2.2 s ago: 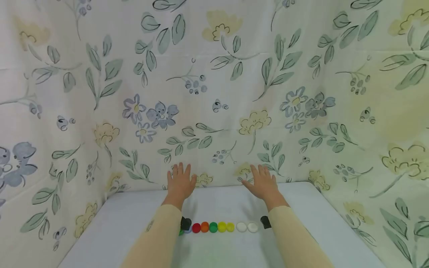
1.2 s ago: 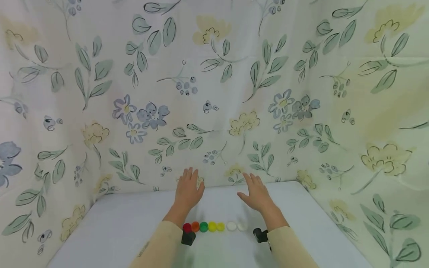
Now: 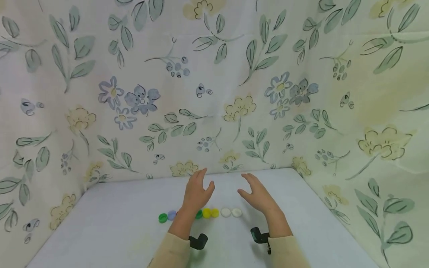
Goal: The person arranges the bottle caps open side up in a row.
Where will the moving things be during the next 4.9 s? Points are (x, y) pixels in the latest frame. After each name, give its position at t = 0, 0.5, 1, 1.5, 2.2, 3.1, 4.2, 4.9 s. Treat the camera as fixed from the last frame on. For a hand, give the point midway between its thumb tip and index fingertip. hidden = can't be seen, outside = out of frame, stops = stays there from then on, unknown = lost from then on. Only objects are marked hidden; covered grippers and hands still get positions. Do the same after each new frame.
left hand: (209, 177) (217, 181) (225, 191) (227, 194) (230, 199) (233, 205) (234, 209) (233, 209)
right hand: (241, 183) (239, 187) (238, 194) (236, 196) (239, 202) (239, 207) stops

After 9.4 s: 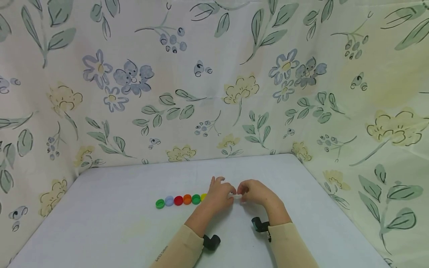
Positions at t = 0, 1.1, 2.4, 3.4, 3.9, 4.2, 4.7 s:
left hand: (235, 197) (236, 201) (226, 191) (223, 197) (222, 197) (223, 196) (223, 193)
right hand: (240, 198) (238, 201) (233, 190) (227, 197) (229, 196) stops

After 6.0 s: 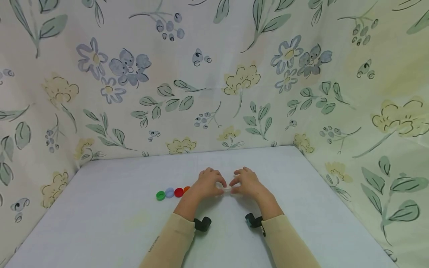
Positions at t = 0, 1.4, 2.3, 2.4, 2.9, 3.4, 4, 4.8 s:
yellow bottle cap: hidden hidden (214, 192) (214, 192) (214, 191) (215, 190) (216, 191) (224, 202)
left hand: (224, 191) (226, 195) (217, 188) (216, 188) (213, 190) (213, 192) (215, 193) (214, 188)
right hand: (231, 190) (232, 190) (225, 188) (223, 189) stops

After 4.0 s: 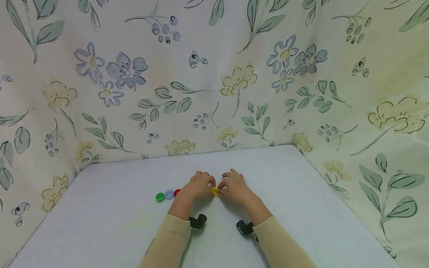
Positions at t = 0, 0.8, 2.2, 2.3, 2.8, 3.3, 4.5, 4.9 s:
yellow bottle cap: (214, 191) (223, 202) (238, 205) (236, 205) (218, 193) (216, 189) (216, 191) (216, 193)
right hand: (219, 191) (220, 189) (242, 199) (239, 199) (223, 191) (219, 188) (218, 191) (219, 193)

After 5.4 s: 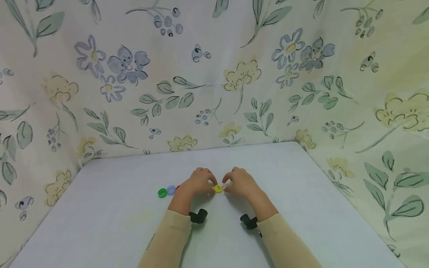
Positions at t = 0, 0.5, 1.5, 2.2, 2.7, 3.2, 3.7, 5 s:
left hand: (215, 191) (213, 187) (205, 181) (205, 189) (206, 188) (205, 185) (205, 180) (207, 190)
right hand: (224, 188) (226, 187) (209, 182) (210, 184) (210, 186) (210, 183) (209, 181) (210, 188)

